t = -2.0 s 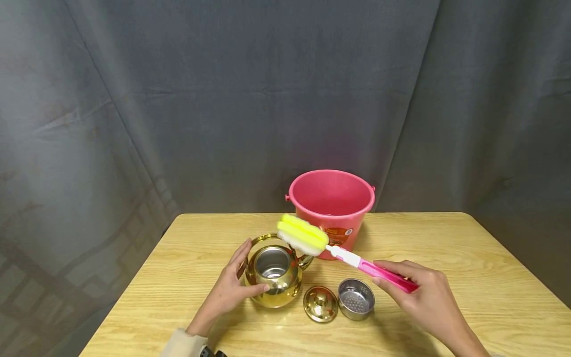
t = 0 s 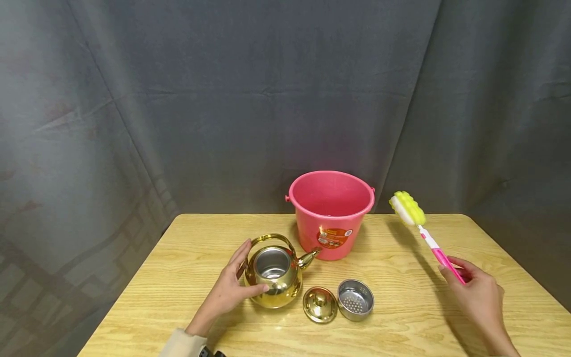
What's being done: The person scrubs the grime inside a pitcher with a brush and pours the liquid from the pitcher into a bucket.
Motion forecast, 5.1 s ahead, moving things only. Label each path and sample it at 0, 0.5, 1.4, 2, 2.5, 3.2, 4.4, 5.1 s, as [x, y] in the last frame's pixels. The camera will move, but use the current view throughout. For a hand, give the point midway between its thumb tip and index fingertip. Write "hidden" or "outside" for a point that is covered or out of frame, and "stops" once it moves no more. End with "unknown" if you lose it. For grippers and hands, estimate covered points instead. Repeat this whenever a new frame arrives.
yellow sponge brush with pink handle: [429, 240] [415, 241] [411, 246] [413, 253] stops
right hand: [454, 265] [439, 264] [433, 268] [429, 271] [427, 273] [417, 248] [310, 248] [306, 254]

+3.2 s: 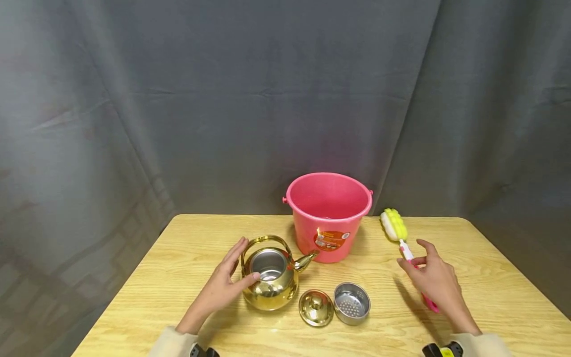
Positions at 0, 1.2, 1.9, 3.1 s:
right hand: [415, 251] [306, 250] [302, 256] unknown

